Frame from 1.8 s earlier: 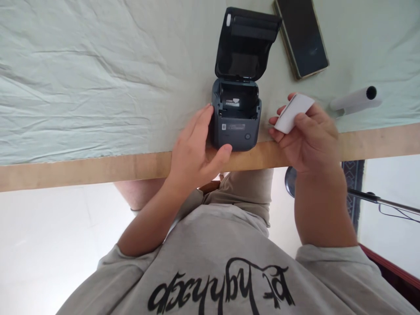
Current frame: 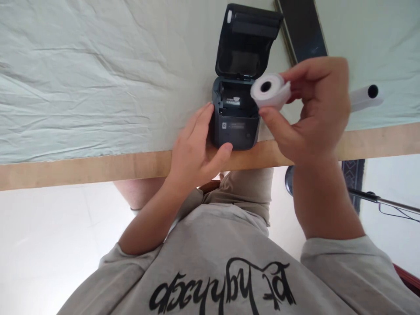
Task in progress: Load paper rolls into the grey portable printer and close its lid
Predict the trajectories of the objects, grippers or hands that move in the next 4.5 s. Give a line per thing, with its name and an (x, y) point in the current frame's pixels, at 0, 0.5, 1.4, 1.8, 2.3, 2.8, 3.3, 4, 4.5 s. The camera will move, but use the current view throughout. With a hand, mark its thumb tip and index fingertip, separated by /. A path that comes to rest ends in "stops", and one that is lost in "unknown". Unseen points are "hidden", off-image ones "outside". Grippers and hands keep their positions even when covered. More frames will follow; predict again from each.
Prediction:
white paper roll: (269, 91) (236, 91) (236, 101) (236, 101) (236, 101) (236, 99) (236, 99) hidden hidden
left hand: (232, 146)/(224, 108) (231, 148)/(225, 108) (234, 134)/(222, 106) (232, 133)/(221, 107) (232, 138)/(219, 106) (230, 134)/(220, 107) (231, 138)/(218, 105) (232, 139)/(219, 96) (236, 138)/(228, 105)
right hand: (260, 111)/(274, 86) (241, 101)/(243, 102) (251, 113)/(250, 122) (247, 134)/(242, 141) (251, 136)/(250, 132) (245, 141)/(260, 98) (268, 70)/(280, 30) (248, 99)/(252, 81) (244, 105)/(240, 88)

